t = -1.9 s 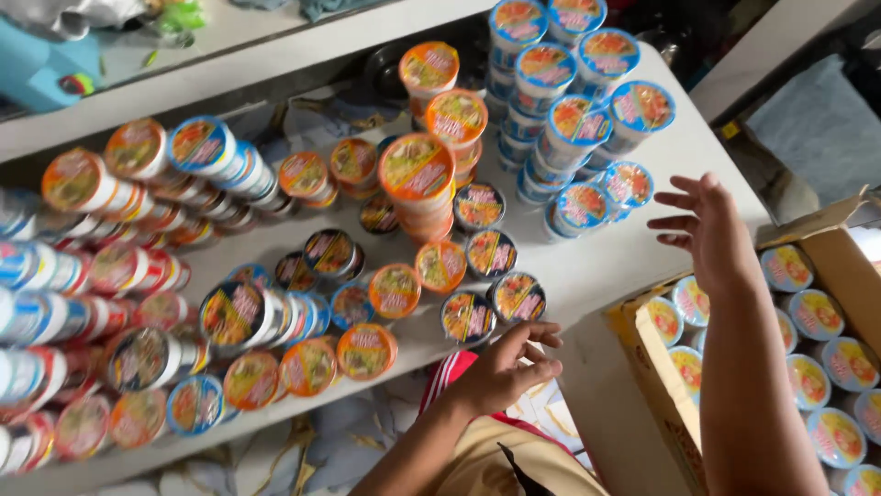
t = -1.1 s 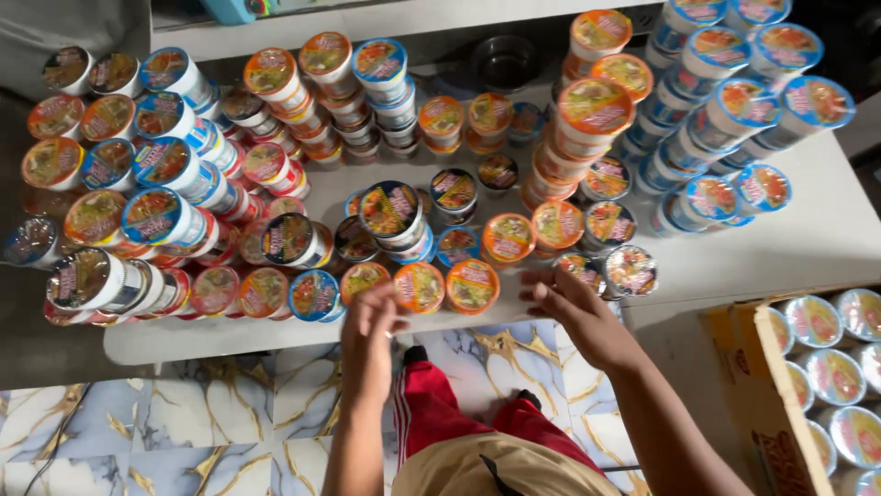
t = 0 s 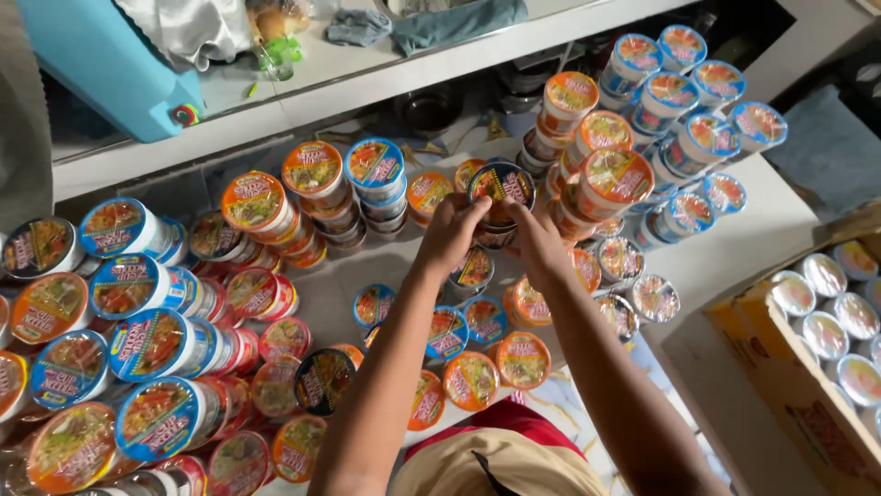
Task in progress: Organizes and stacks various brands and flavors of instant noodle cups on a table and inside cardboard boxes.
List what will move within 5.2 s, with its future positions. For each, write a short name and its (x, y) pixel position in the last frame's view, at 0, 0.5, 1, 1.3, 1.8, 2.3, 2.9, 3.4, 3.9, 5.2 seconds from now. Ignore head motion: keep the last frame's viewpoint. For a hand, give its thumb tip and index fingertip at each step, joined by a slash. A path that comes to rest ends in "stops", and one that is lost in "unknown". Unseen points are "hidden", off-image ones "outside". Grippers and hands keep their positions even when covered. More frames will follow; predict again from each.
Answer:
black-lidded noodle cup: (500, 192) (501, 209) (505, 219) (527, 216) (504, 218) stops
black-lidded noodle cup: (325, 380) (325, 380) (325, 380) (325, 380) (323, 343) (337, 334) (459, 187) (427, 222) (419, 253) (438, 232)
black-lidded noodle cup: (411, 317) (411, 317) (411, 317) (411, 317) (411, 317) (411, 317) (411, 317) (411, 317) (411, 317) (404, 346)
left hand: (483, 201)/(485, 205) (494, 201)/(489, 208) (505, 205)/(494, 205) (508, 229)/(496, 217) (303, 373)/(287, 358) (317, 363)/(311, 354) (438, 194)/(440, 193) (404, 224)/(407, 229) (401, 251)/(402, 262) (395, 339)/(388, 331)
right hand: (514, 202)/(510, 201) (505, 215)/(493, 226) (518, 223)/(509, 230) (542, 218)/(536, 237) (339, 322)/(318, 326) (334, 326)/(322, 320) (466, 173)/(453, 183) (428, 205)/(426, 219) (415, 243)/(434, 255) (399, 343)/(412, 323)

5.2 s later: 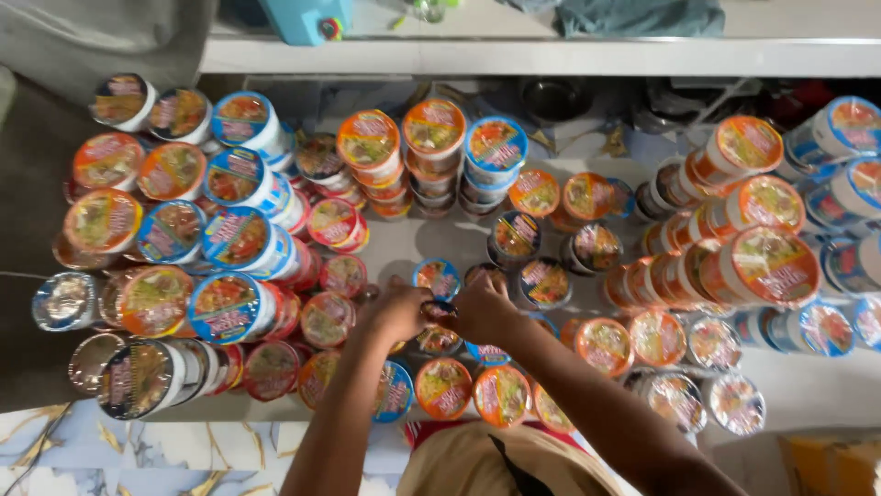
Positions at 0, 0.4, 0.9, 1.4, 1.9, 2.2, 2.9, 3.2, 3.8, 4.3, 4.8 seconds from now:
black-lidded noodle cup: (439, 325) (459, 270) (486, 270) stops
left hand: (436, 318)/(431, 306) (452, 255)/(439, 252) (465, 255)/(452, 263) (373, 326)/(369, 310) (331, 376)/(331, 357) (312, 387)/(312, 369) (412, 360)/(412, 340) (484, 370)/(485, 352) (497, 366)/(493, 350) (454, 358)/(450, 341) (404, 221)/(402, 214)
right hand: (439, 323)/(457, 308) (480, 264)/(475, 254) (521, 289)/(521, 284) (469, 328)/(469, 313) (410, 360)/(408, 342) (386, 360)/(386, 343) (469, 357)/(471, 338) (523, 365)/(525, 345) (531, 344)/(527, 326) (491, 339)/(488, 320) (535, 145)/(547, 125)

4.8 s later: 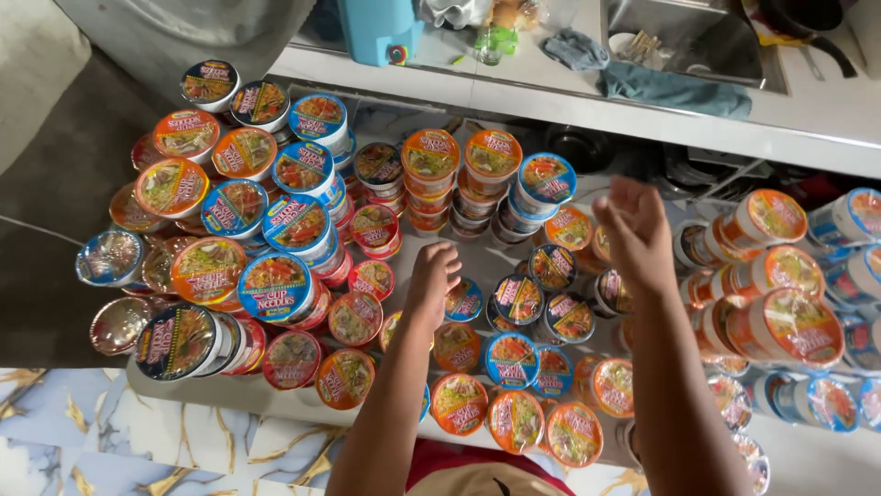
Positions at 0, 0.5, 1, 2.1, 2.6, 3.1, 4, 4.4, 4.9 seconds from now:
stack of orange-lidded noodle cups: (493, 154) (483, 175) (492, 151) (429, 259) (416, 259) (405, 261) stops
black-lidded noodle cup: hidden hidden hidden (458, 219) (458, 219) (451, 222) (458, 227) (452, 268) (456, 232)
stack of blue-lidded noodle cups: (546, 179) (546, 179) (546, 179) (546, 179) (546, 179) (546, 179) (546, 179) (546, 179) (517, 216)
left hand: (455, 252)/(451, 245) (460, 218)/(457, 216) (488, 199)/(483, 187) (408, 267)/(423, 264) (410, 274)/(416, 268) (418, 278)/(393, 260) (443, 271)/(428, 251) (455, 261)/(438, 240) (442, 225)/(462, 222)
right hand: (603, 203)/(614, 187) (488, 156)/(485, 158) (496, 145)/(476, 143) (428, 253)/(419, 264) (413, 254)/(411, 263) (470, 227)/(455, 229) (469, 242)/(459, 241) (482, 287)/(466, 291) (530, 205)/(517, 206)

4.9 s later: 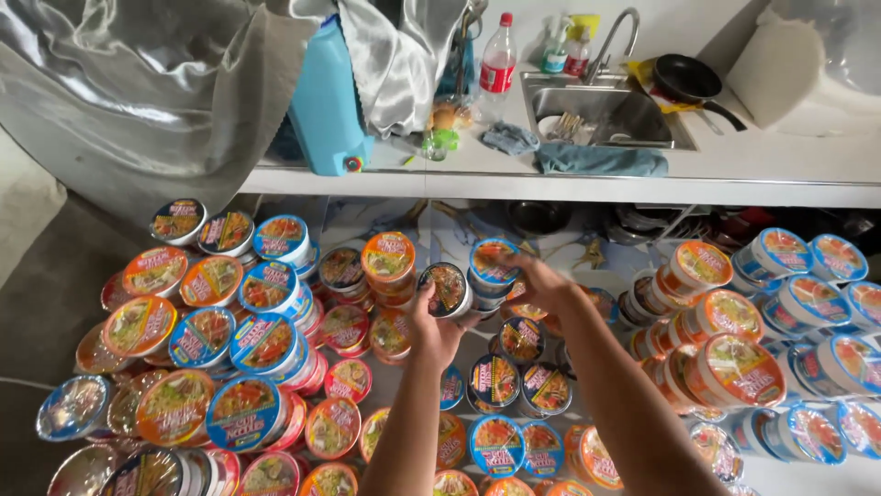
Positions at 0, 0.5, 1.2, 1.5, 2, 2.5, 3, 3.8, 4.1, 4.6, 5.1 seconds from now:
black-lidded noodle cup: (443, 291) (511, 397) outside outside (683, 477) (545, 447) (440, 371) (543, 336) (615, 351) (671, 426) (614, 437)
stack of blue-lidded noodle cups: (496, 263) (641, 398) outside outside stops
left hand: (427, 286)/(445, 279) (483, 372)/(495, 363) (732, 474)/(738, 469) (741, 470)/(748, 463) (668, 473)/(661, 443) (525, 428)/(526, 411) (402, 378)/(410, 361) (478, 345)/(485, 336) (501, 367)/(493, 345) (528, 394)/(517, 371) (594, 435)/(597, 417)
right hand: (505, 251)/(493, 253) (637, 409)/(630, 349) outside outside outside (586, 453)/(567, 424) (470, 360)/(454, 357) (555, 346)/(543, 334) (646, 362)/(633, 355) (714, 425)/(688, 406) (680, 454)/(654, 441)

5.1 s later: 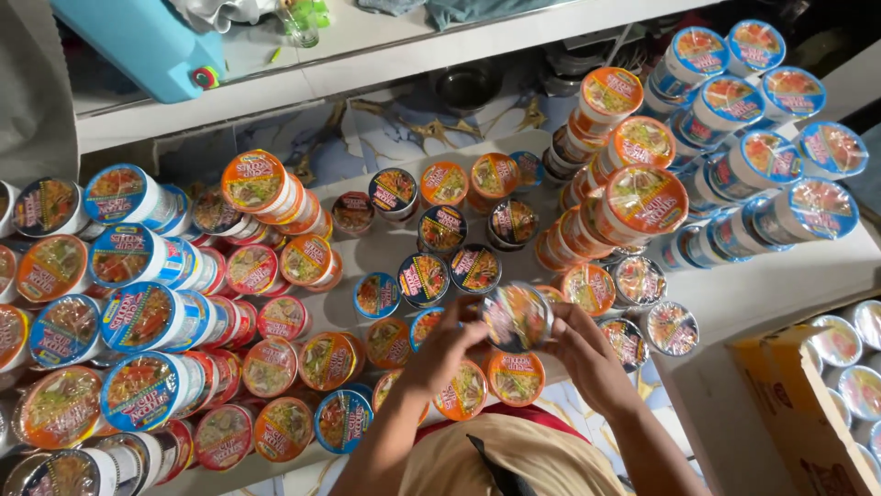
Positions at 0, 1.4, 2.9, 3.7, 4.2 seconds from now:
black-lidded noodle cup: (516, 317) (509, 214) (509, 214) hidden hidden
black-lidded noodle cup: (392, 190) (392, 190) (511, 189) (518, 185) (518, 185)
dark red-lidded noodle cup: (352, 211) (352, 211) hidden (347, 216) (358, 280)
dark red-lidded noodle cup: hidden hidden (381, 208) (412, 226) (454, 251)
left hand: (477, 325)/(487, 305) (470, 243)/(464, 229) (356, 209)/(348, 193) (349, 228)/(314, 179) (399, 297)/(332, 228)
right hand: (561, 319)/(542, 313) (484, 272)/(500, 232) (512, 222)/(498, 146) (379, 222)/(354, 194) (430, 291)/(477, 224)

